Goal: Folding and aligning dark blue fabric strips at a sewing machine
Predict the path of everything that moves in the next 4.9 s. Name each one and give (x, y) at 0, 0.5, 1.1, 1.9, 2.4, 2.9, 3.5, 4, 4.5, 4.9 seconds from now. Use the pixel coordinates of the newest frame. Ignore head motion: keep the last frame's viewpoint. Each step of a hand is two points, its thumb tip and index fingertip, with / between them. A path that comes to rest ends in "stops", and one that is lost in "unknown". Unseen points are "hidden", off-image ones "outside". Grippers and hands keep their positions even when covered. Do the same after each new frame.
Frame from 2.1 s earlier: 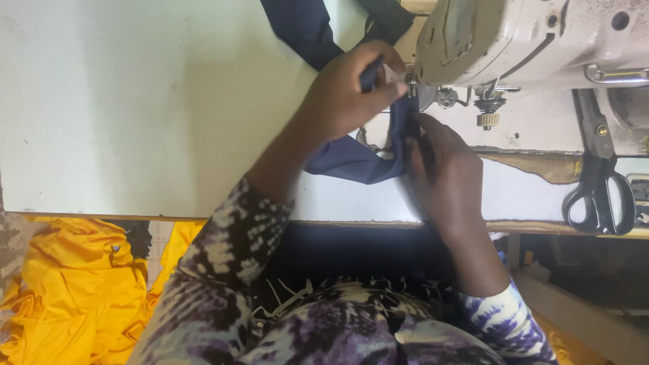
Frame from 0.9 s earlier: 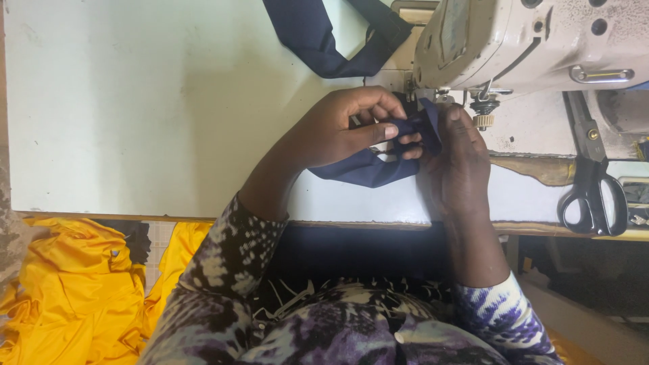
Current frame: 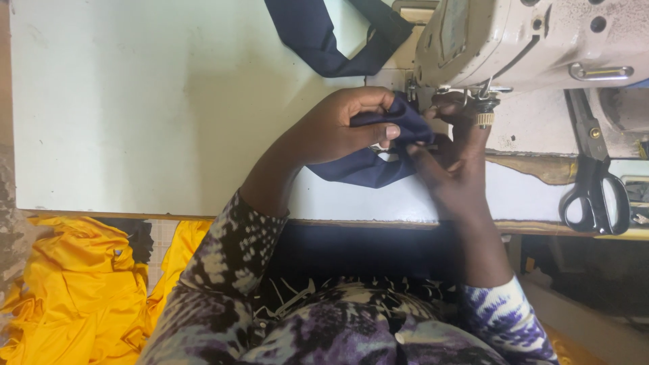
dark blue fabric strip: (398, 147) (391, 147) (385, 169) (396, 160) (395, 161) (395, 157) (393, 158) (331, 129) (350, 81) (331, 82)
left hand: (395, 127)/(400, 121) (392, 125)/(411, 132) (405, 147)/(416, 132) (387, 121)/(409, 111) (387, 123)/(407, 109) (376, 115)/(380, 112) (368, 104)/(369, 95) (413, 153)/(405, 116) (383, 123)/(393, 125) (404, 122)/(399, 110)
right hand: (410, 148)/(439, 123) (429, 133)/(421, 133) (412, 139)/(422, 111) (414, 139)/(419, 127) (418, 139)/(427, 143) (425, 127)/(426, 124) (413, 111)/(419, 114) (414, 113)/(428, 104) (416, 121)/(423, 120) (420, 122)/(427, 119)

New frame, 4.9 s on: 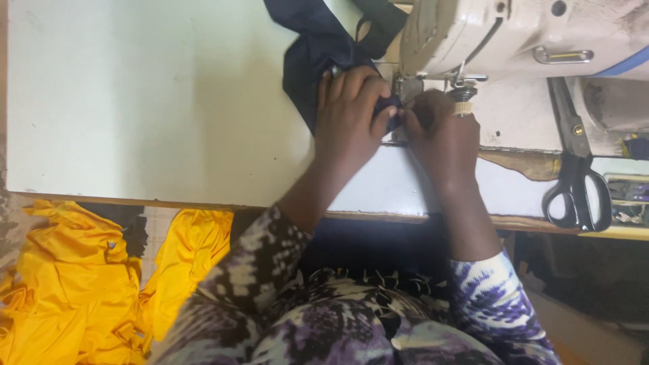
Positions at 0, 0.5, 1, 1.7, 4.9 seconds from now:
dark blue fabric strip: (319, 71) (356, 43) (346, 41) (339, 27) (347, 27)
left hand: (390, 111)/(385, 99) (390, 106)/(382, 89) (390, 111)/(385, 98) (389, 84)/(384, 74) (355, 22)/(359, 12)
right hand: (408, 113)/(415, 110) (405, 105)/(413, 114) (396, 134)/(393, 113) (408, 139)/(398, 97) outside

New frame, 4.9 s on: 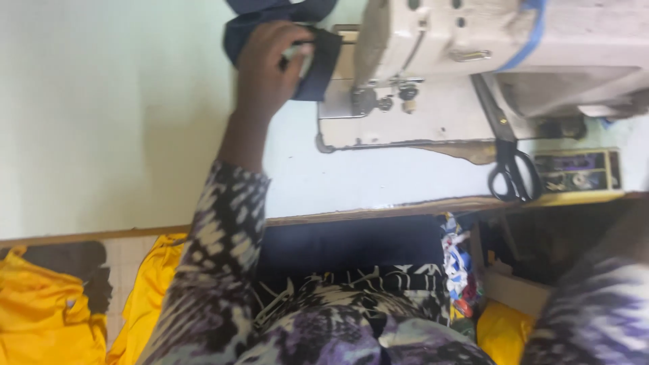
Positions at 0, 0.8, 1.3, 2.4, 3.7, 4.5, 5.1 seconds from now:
dark blue fabric strip: (299, 51) (274, 72) stops
dark blue fabric strip: hidden hidden hidden hidden (385, 243) (305, 258) (369, 230)
left hand: (305, 45)/(308, 37) (300, 200)/(310, 176) (295, 200)/(304, 170) (293, 198)/(297, 173) (380, 254)/(379, 236) (284, 229)/(290, 240) (378, 242)/(361, 184)
right hand: (628, 123)/outside outside (640, 98)/outside (564, 163)/(589, 160) (401, 239)/(403, 232) (381, 289)/(368, 268) (387, 209)/(377, 223)

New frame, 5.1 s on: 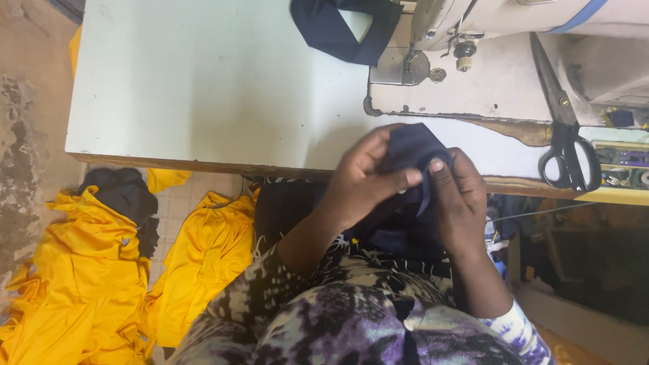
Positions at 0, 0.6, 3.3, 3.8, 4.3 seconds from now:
dark blue fabric strip: (416, 177) (414, 176) (366, 98) (351, 90) (339, 106)
left hand: (424, 186)/(415, 131) (415, 151)/(427, 143) (241, 100)/(245, 74) (220, 72)/(219, 66) (220, 49)/(218, 63)
right hand: (437, 160)/(423, 174) (419, 164)/(424, 158) unknown

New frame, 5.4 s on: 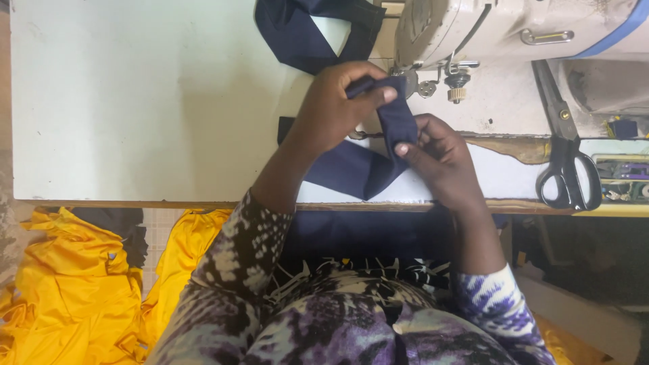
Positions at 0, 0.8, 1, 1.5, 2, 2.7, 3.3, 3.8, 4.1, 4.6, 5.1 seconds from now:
dark blue fabric strip: (375, 162) (365, 166) (367, 163) (370, 162) (385, 164) (382, 158) (361, 142) (332, 132) (312, 110) (320, 62) (308, 58)
left hand: (395, 94)/(394, 91) (393, 101)/(383, 86) (385, 96)/(388, 85) (386, 104)/(385, 72) (390, 132)/(405, 84) (372, 94)/(374, 72) (396, 126)/(391, 96) (379, 126)/(383, 114) (393, 110)/(385, 92) (390, 103)/(383, 87) (385, 96)/(380, 81)
right hand: (399, 148)/(402, 138) (389, 179)/(388, 134) (395, 169)/(392, 124) (399, 140)/(404, 112) (394, 112)/(398, 111) (403, 101)/(404, 110) (398, 98)/(409, 98) (398, 110)/(414, 112) (399, 110)/(414, 111) (400, 102)/(413, 108) (401, 99)/(410, 105)

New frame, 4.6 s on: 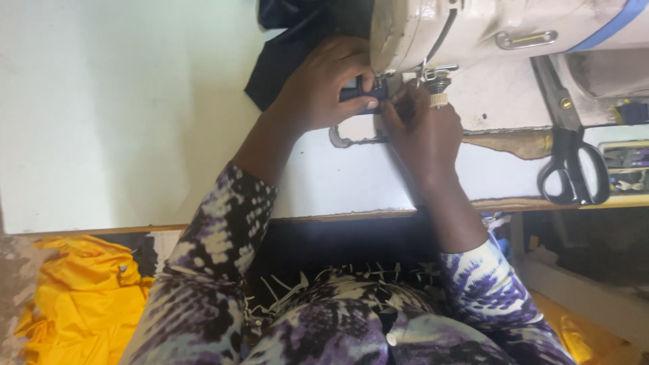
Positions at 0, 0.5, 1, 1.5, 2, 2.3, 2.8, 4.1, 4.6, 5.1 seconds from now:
dark blue fabric strip: (294, 66) (282, 63) (277, 61) (327, 136) (322, 141) (351, 157) (362, 159) (352, 134) (350, 130) (323, 97)
left hand: (373, 104)/(363, 88) (368, 96)/(359, 82) (368, 80)/(356, 68) (359, 104)/(368, 100) (353, 96)/(367, 95) (358, 123)/(370, 110) (366, 107)/(375, 104) (371, 103)/(362, 72) (365, 94)/(357, 68) (291, 25)/(282, 27)
right hand: (385, 101)/(400, 105) (386, 97)/(397, 103) (401, 133)/(400, 126) (410, 155)/(407, 143) (585, 126)/(605, 107) (568, 146)/(565, 139) (389, 196)/(384, 154) (523, 130)/(554, 94) unknown

